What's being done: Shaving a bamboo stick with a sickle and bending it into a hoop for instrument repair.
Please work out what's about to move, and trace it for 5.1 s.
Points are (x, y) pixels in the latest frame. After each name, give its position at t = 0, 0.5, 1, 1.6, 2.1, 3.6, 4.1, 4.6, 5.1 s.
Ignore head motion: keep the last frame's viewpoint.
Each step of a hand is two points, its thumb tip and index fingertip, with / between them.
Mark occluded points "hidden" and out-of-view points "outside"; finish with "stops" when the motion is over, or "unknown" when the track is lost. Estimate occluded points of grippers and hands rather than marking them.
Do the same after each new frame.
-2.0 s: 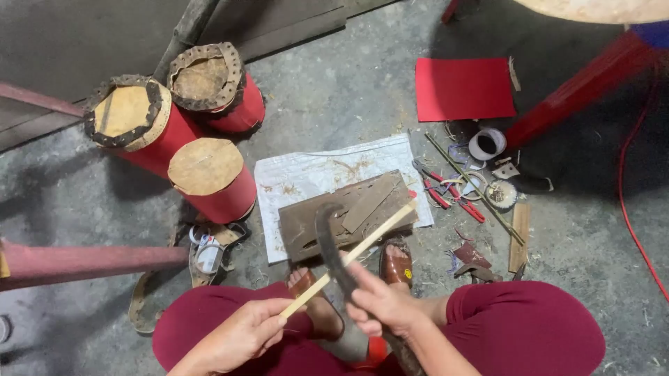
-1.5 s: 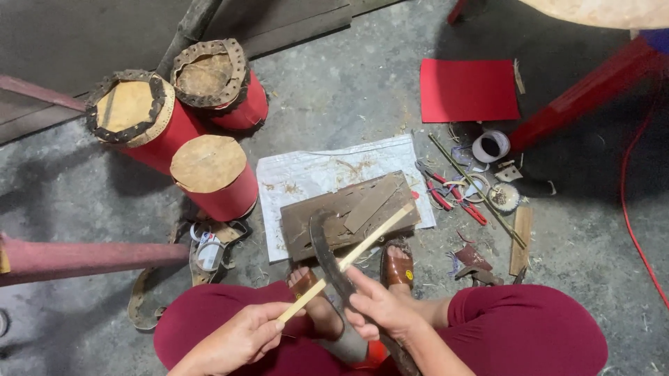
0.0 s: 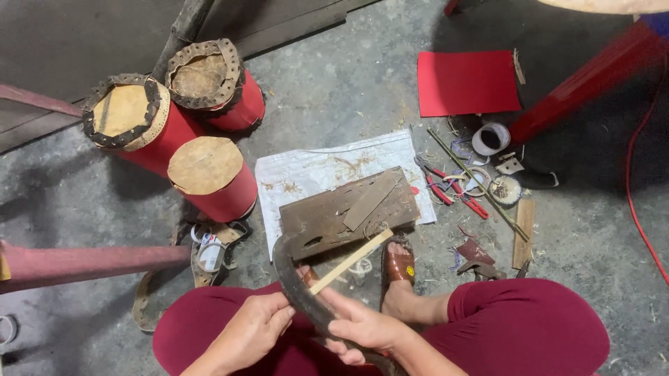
thin bamboo strip: (317, 287) (305, 297) (310, 290) (303, 296) (281, 297) (289, 289) (337, 276) (339, 264) (347, 255)
curved metal sickle: (319, 316) (362, 280) (342, 299) (370, 281) (387, 267) (391, 269) (338, 302) (352, 290) (329, 306)
left hand: (296, 308)/(297, 325) (287, 317)/(301, 323) (289, 311)/(299, 324) (274, 323)/(290, 322) (241, 333)/(258, 318) (253, 324)/(270, 320) (289, 325)/(303, 300) (272, 329)/(273, 348) (282, 326)/(277, 344)
right hand: (323, 326)/(307, 284) (356, 274)/(344, 251) (342, 301)/(330, 272) (370, 279)/(359, 244) (378, 262)/(376, 229) (388, 279)/(385, 235) (346, 318)/(336, 278) (346, 294)/(334, 262) (339, 335)/(329, 282)

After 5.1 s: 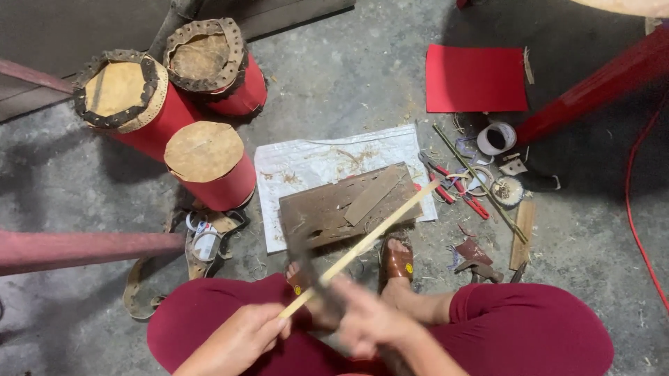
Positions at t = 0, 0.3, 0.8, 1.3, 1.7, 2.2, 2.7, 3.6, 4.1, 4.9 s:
thin bamboo strip: (353, 253) (370, 254) (353, 264) (340, 267) (311, 291) (289, 271) (265, 249) (372, 247) (340, 280) (359, 273)
curved metal sickle: (332, 303) (308, 329) (328, 313) (351, 292) (406, 265) (420, 266) (359, 317) (320, 327) (399, 281) (336, 311)
left hand: (286, 322)/(281, 341) (279, 328)/(281, 343) (295, 308)/(286, 331) (282, 314)/(291, 324) (257, 332)/(269, 336) unknown
right hand: (342, 333)/(333, 279) (322, 352)/(292, 311) (334, 332)/(317, 283) (348, 306)/(339, 257) (388, 251)/(373, 256) (415, 261)/(417, 224) (370, 321)/(344, 281) (332, 337)/(315, 289) (384, 272)/(383, 261) (345, 325)/(336, 278)

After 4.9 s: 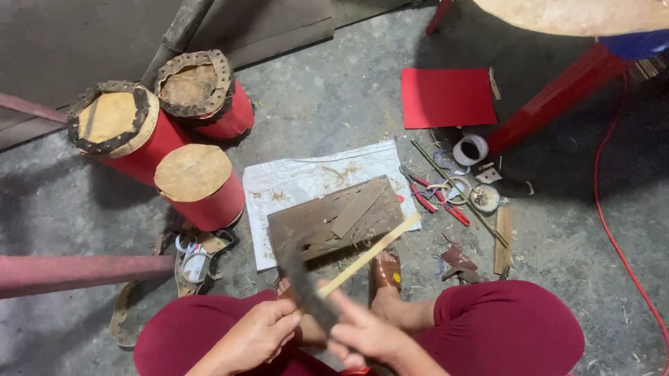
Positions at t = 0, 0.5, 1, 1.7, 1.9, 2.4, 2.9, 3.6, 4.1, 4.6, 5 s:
thin bamboo strip: (343, 277) (315, 294) (298, 288) (235, 224) (269, 181) (346, 185) (354, 221) (354, 122) (332, 171) (297, 242) (283, 255)
curved metal sickle: (322, 313) (354, 289) (355, 282) (578, 282) (519, 271) (447, 261) (441, 227) stops
left hand: (300, 316)/(309, 331) (276, 331)/(294, 325) (249, 337)/(269, 329) (216, 280)/(229, 265) (262, 218)/(274, 207) (323, 219)/(332, 200) (355, 221)/(368, 216) (243, 151)/(261, 127) (249, 136)/(246, 117) (257, 178)/(265, 177) (255, 191)/(262, 190)
right hand: (332, 330)/(323, 286) (350, 303)/(341, 264) (357, 295)/(357, 256) (558, 287)/(548, 251) (505, 250)/(500, 260) (445, 252)/(452, 241) (437, 158)/(445, 150) (453, 90)/(467, 78) (410, 120)/(411, 95) (337, 194)/(332, 181) (313, 206)/(307, 199)

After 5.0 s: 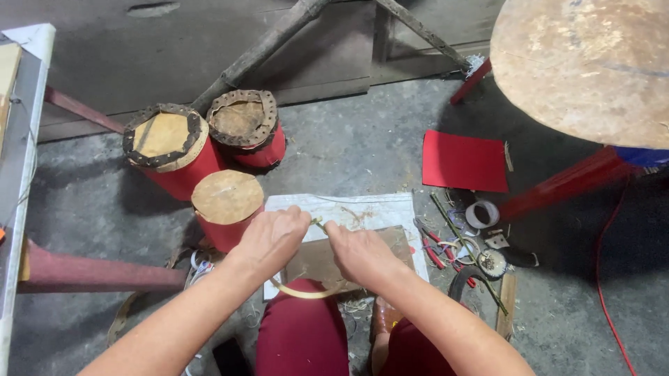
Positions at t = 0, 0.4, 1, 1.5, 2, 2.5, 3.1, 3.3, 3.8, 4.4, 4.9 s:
thin bamboo strip: (307, 295) (305, 297) (302, 301) (304, 302) (298, 295) (299, 309) (301, 311) (304, 309) (298, 313) (291, 315) (292, 320)
left hand: (290, 228)/(297, 229) (292, 235)/(296, 239) (292, 235)/(292, 246) (293, 241)/(294, 250) (234, 236)/(232, 198) (279, 261)/(297, 246) (281, 243)/(290, 234) (286, 242)/(295, 231) (272, 258)/(272, 260) (270, 262)/(264, 265) (276, 259)/(267, 262)
right hand: (342, 252)/(338, 244) (329, 253)/(323, 254) (327, 251)/(321, 254) (333, 237)/(326, 219) (342, 246)/(328, 236) (309, 264)/(309, 271) (306, 265)/(301, 267) (306, 272)/(300, 261) (304, 253)/(293, 235) (297, 252)/(283, 241) (298, 249)/(292, 238)

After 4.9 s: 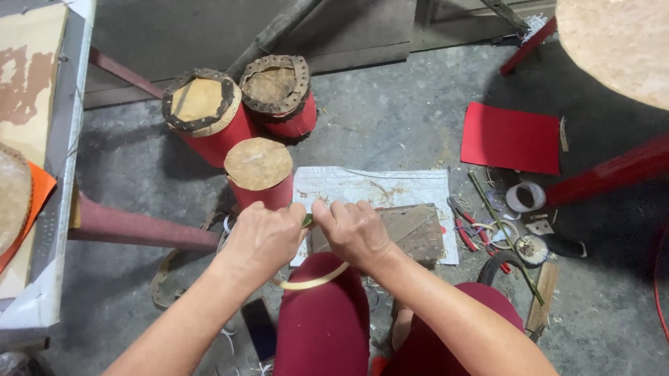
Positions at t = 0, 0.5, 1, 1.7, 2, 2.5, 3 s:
left hand: (299, 222)/(290, 225) (301, 224)/(295, 219) (287, 224)/(283, 225) (296, 222)/(300, 223) (293, 225)/(295, 227) (311, 243)/(298, 242) (306, 249)/(291, 278)
right hand: (321, 215)/(316, 203) (318, 219)/(316, 206) (331, 228)/(319, 220) (323, 227)/(330, 226) (320, 223)/(310, 214) (318, 230)/(312, 227) (312, 247)/(296, 241)

